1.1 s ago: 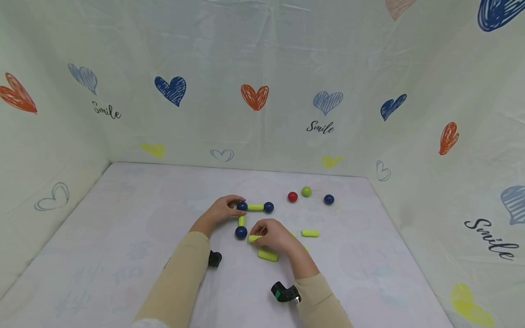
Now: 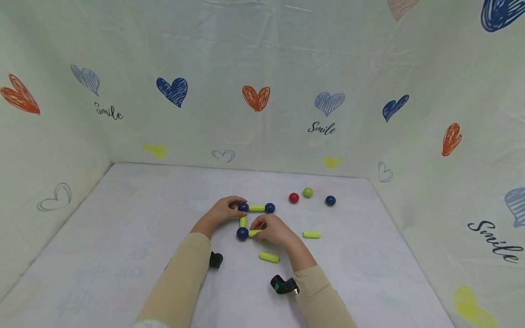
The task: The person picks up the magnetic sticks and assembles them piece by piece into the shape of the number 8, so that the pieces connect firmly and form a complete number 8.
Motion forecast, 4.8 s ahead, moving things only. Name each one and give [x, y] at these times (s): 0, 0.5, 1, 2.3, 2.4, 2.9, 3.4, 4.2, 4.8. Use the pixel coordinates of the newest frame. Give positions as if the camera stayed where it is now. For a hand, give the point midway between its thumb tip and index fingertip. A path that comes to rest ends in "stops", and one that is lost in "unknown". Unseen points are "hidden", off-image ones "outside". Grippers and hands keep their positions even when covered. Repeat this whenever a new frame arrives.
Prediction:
right hand: [249, 236] [249, 235] [249, 236] [281, 208] [282, 206] [286, 201] [287, 199] [286, 201] [286, 205]

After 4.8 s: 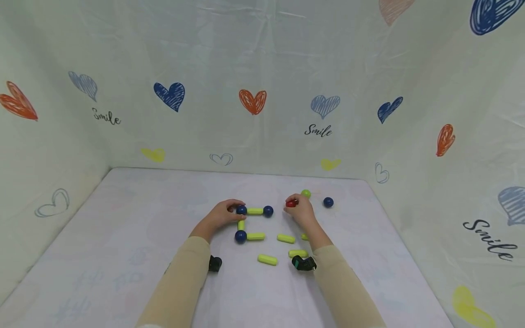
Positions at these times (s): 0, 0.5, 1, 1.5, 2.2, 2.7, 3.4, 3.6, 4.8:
red magnetic ball: [291, 204] [289, 210] [285, 215] [278, 219] [273, 224] [273, 229] [271, 235] stops
right hand: [284, 207] [282, 213] [280, 219] [273, 221] [267, 226] [266, 231] [265, 238] stops

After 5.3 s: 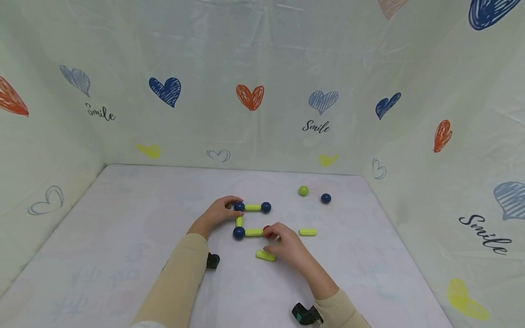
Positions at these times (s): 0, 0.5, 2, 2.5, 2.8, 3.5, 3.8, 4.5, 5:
yellow-green magnetic stick: [265, 256] [264, 254] [267, 235] [269, 221] [268, 217] stops
right hand: [260, 244] [257, 257] [259, 239] [261, 224] [261, 219] [262, 213] stops

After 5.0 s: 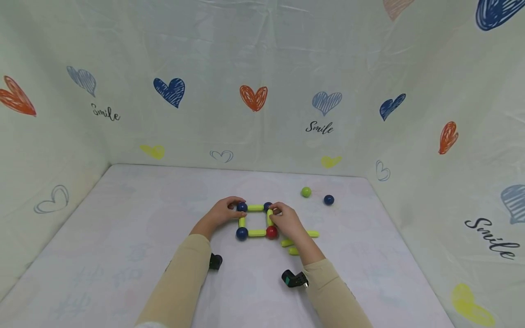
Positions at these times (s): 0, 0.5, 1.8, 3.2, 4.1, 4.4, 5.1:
yellow-green magnetic stick: [289, 242] [289, 242] [289, 242] [279, 244] [258, 251] [250, 252] [245, 254]
right hand: [267, 213] [267, 214] [278, 238] [270, 249] [248, 254] [242, 255] [238, 251]

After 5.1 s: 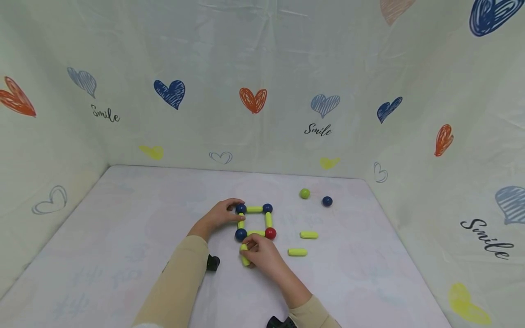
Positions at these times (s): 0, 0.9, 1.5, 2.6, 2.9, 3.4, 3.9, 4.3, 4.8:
right hand: [237, 252] [235, 249] [235, 248] [271, 223] [281, 218] [295, 208] [302, 202] [304, 196] [303, 193]

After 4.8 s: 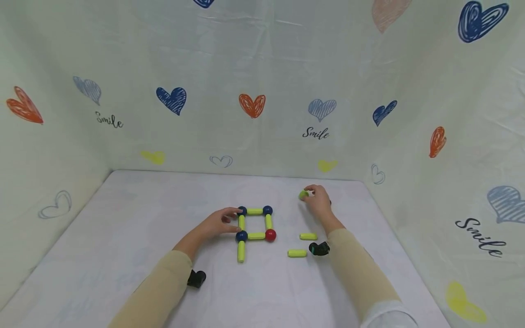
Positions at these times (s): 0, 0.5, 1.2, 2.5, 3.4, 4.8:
yellow-green magnetic stick: [257, 236] [257, 236] [257, 236] [262, 229] stops
red magnetic ball: [271, 235] [271, 235] [271, 235] [276, 227] stops
yellow-green magnetic stick: [241, 251] [241, 251] [241, 251] [248, 243] stops
green magnetic ball: [304, 195] [303, 195] [304, 196] [298, 210] [286, 226] [262, 247]
left hand: [239, 222] [241, 234] [241, 238] [247, 230] stops
right hand: [302, 195] [298, 196] [299, 198] [294, 211] [282, 227] [256, 250]

